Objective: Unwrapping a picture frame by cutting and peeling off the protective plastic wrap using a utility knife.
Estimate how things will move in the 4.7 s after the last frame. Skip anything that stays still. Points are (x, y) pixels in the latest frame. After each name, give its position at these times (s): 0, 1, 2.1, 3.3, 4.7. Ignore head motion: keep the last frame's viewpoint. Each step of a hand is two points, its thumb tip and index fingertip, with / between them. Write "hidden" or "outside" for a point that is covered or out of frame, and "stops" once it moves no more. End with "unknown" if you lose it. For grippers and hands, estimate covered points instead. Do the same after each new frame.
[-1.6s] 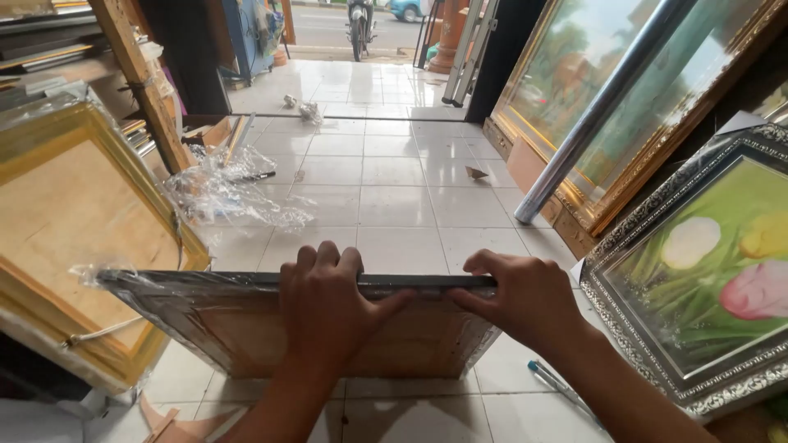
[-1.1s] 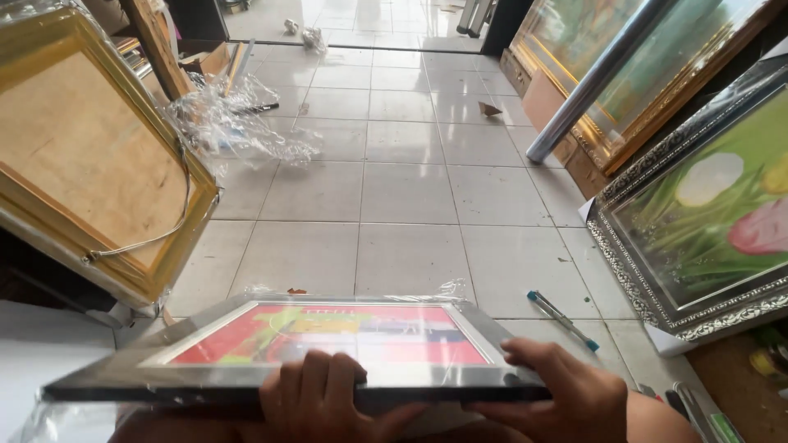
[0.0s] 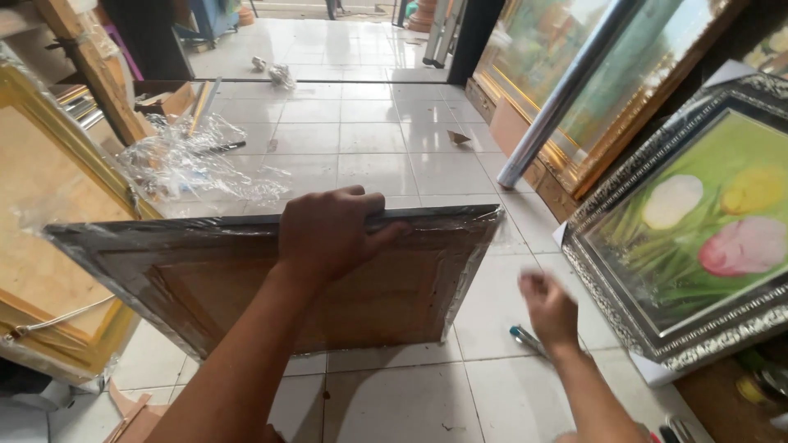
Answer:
black picture frame wrapped in plastic: (308, 283) (308, 277) (302, 295) (303, 275) (288, 302)
slim metal stapler-like tool with teal tip: (532, 342) (484, 284) (443, 270) (470, 287) (385, 295)
left hand: (403, 231)/(374, 221) (409, 219)/(383, 221) (412, 269)/(378, 259) (380, 216)/(363, 217) (381, 260)/(365, 260)
right hand: (520, 274)/(525, 279) (488, 244)/(474, 235) (441, 275)/(440, 283) (486, 248)/(464, 266) (412, 283)/(404, 295)

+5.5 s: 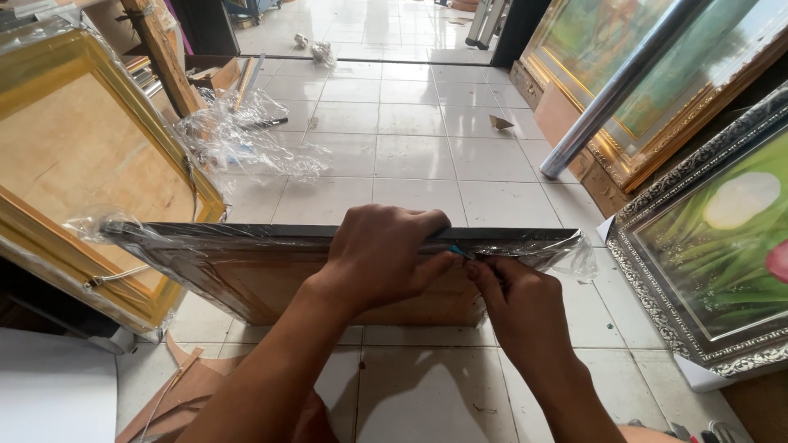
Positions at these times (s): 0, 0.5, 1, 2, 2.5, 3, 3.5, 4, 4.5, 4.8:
black picture frame wrapped in plastic: (348, 276) (356, 261) (355, 240) (330, 371) (373, 263) (379, 251) (376, 244) (376, 243) (373, 240) (377, 236)
slim metal stapler-like tool with teal tip: (475, 258) (571, 253) (553, 369) (566, 350) stops
left hand: (449, 257)/(431, 241) (457, 248)/(446, 194) (455, 172)/(424, 181) (447, 404)/(446, 397) (470, 269)/(465, 206) (534, 244)/(524, 206) (516, 219)/(533, 190) (513, 220)/(522, 209) (540, 190)/(513, 199) (542, 189)/(509, 197)
right hand: (474, 268)/(473, 275) (553, 254)/(557, 247) (538, 344)/(546, 340) (494, 309)/(488, 322) (547, 249)/(537, 222) (555, 243)/(551, 231) (554, 213)/(545, 209) (555, 213)/(547, 213) (547, 209)/(542, 212) (543, 221)/(539, 207)

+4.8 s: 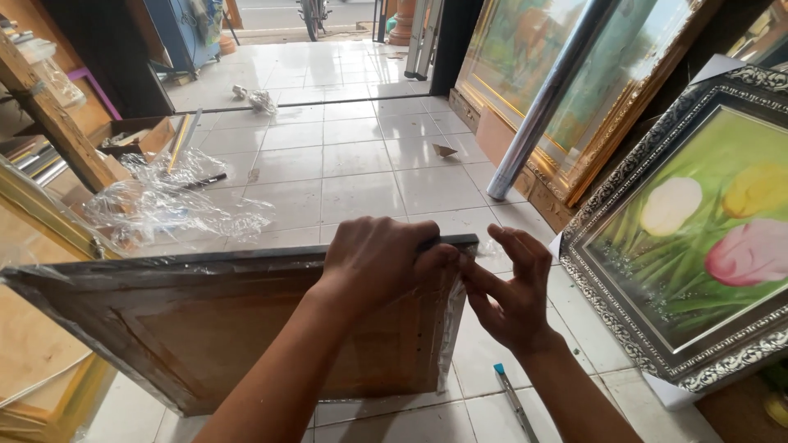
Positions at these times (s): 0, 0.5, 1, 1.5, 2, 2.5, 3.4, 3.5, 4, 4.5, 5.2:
black picture frame wrapped in plastic: (271, 329) (260, 335) (256, 342) (249, 352) (251, 351) (249, 351) (249, 342) (249, 342) (248, 344) (247, 354) (250, 350)
slim metal stapler-like tool with teal tip: (516, 404) (508, 375) (526, 321) (475, 295) (482, 291) (490, 295) (518, 323) (517, 337) (491, 289) (477, 294) (482, 289)
left hand: (451, 245)/(422, 254) (453, 238)/(421, 248) (444, 248)/(427, 251) (442, 269)/(426, 261) (444, 275)/(429, 266) (457, 292)/(430, 266) (436, 260)/(429, 251) (438, 261)/(429, 254) (440, 263)/(430, 256) (448, 292)/(433, 272) (457, 291)/(435, 271)
right hand: (465, 273)/(456, 261) (493, 377)/(505, 375) (536, 275)/(513, 283) (473, 294)/(467, 293) (479, 295)/(482, 292) (475, 294)/(486, 295) (550, 262)/(513, 295) (531, 273)/(514, 300) (498, 282)/(481, 287) (467, 300)/(486, 301) (470, 291)/(484, 308)

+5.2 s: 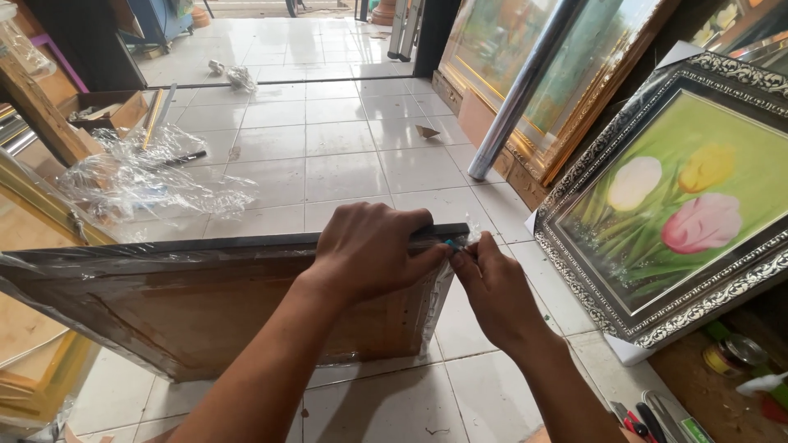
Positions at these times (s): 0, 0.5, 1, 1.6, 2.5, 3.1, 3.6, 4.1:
black picture frame wrapped in plastic: (252, 304) (268, 291) (254, 298) (259, 303) (262, 303) (261, 308) (262, 290) (271, 286)
slim metal stapler-like tool with teal tip: (465, 250) (511, 268) (486, 284) (425, 266) (430, 264) (425, 268) (505, 256) (480, 378)
left hand: (443, 249)/(423, 234) (386, 226)/(380, 220) (373, 222)/(391, 235) (395, 249)/(386, 262) (411, 261)/(394, 233) (402, 260)/(392, 245) (406, 220)/(382, 209) (399, 221)/(382, 202)
right hand: (454, 253)/(466, 269) (528, 230)/(504, 231) (495, 228)/(480, 245) (431, 275)/(433, 265) (424, 271)/(443, 265) (423, 268)/(444, 267) (488, 239)/(498, 239) (459, 292)/(446, 325)

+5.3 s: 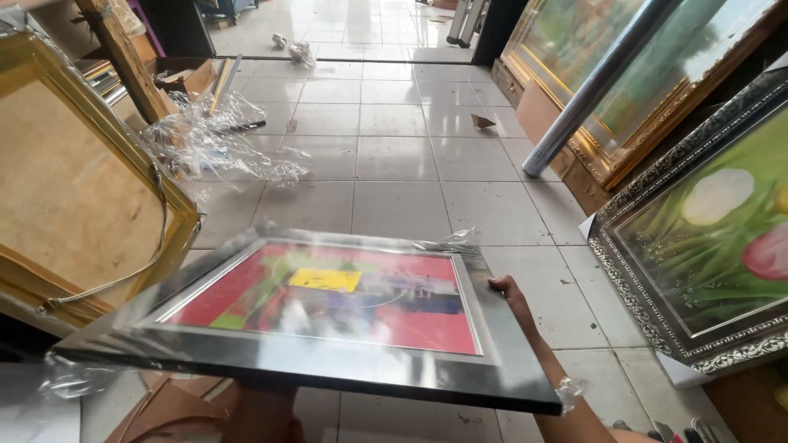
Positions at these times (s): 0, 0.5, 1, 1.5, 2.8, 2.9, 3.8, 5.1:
black picture frame wrapped in plastic: (335, 305) (384, 311) (387, 311) (415, 265) (427, 264) (429, 272) (426, 278) (436, 273)
right hand: (486, 296)/(489, 282) (522, 286)/(502, 291) (517, 277)/(510, 281) (592, 245)/(561, 237) (427, 233)/(408, 197) (426, 230)/(409, 195) (406, 226)/(395, 198) (406, 224)/(404, 224)

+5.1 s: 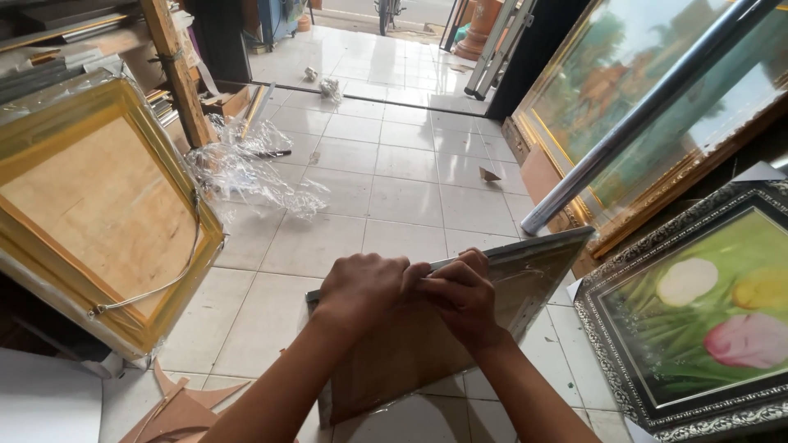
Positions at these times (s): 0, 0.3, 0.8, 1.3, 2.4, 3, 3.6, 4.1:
slim metal stapler-like tool with teal tip: hidden hidden (509, 392) (502, 423) (455, 308) (452, 305) (452, 299) (476, 302)
left hand: (421, 263)/(396, 282) (415, 266)/(405, 270) (417, 267)/(391, 270) (416, 275)/(396, 276) (421, 297)/(414, 286) (421, 299)/(413, 289) (431, 303)/(407, 296) (417, 283)/(397, 287)
right hand: (418, 289)/(416, 288) (432, 300)/(417, 292) (512, 391)/(516, 378) (505, 367)/(502, 376) (455, 306)/(453, 307) (454, 301)/(458, 306) (449, 299)/(466, 314) (473, 285)/(466, 289)

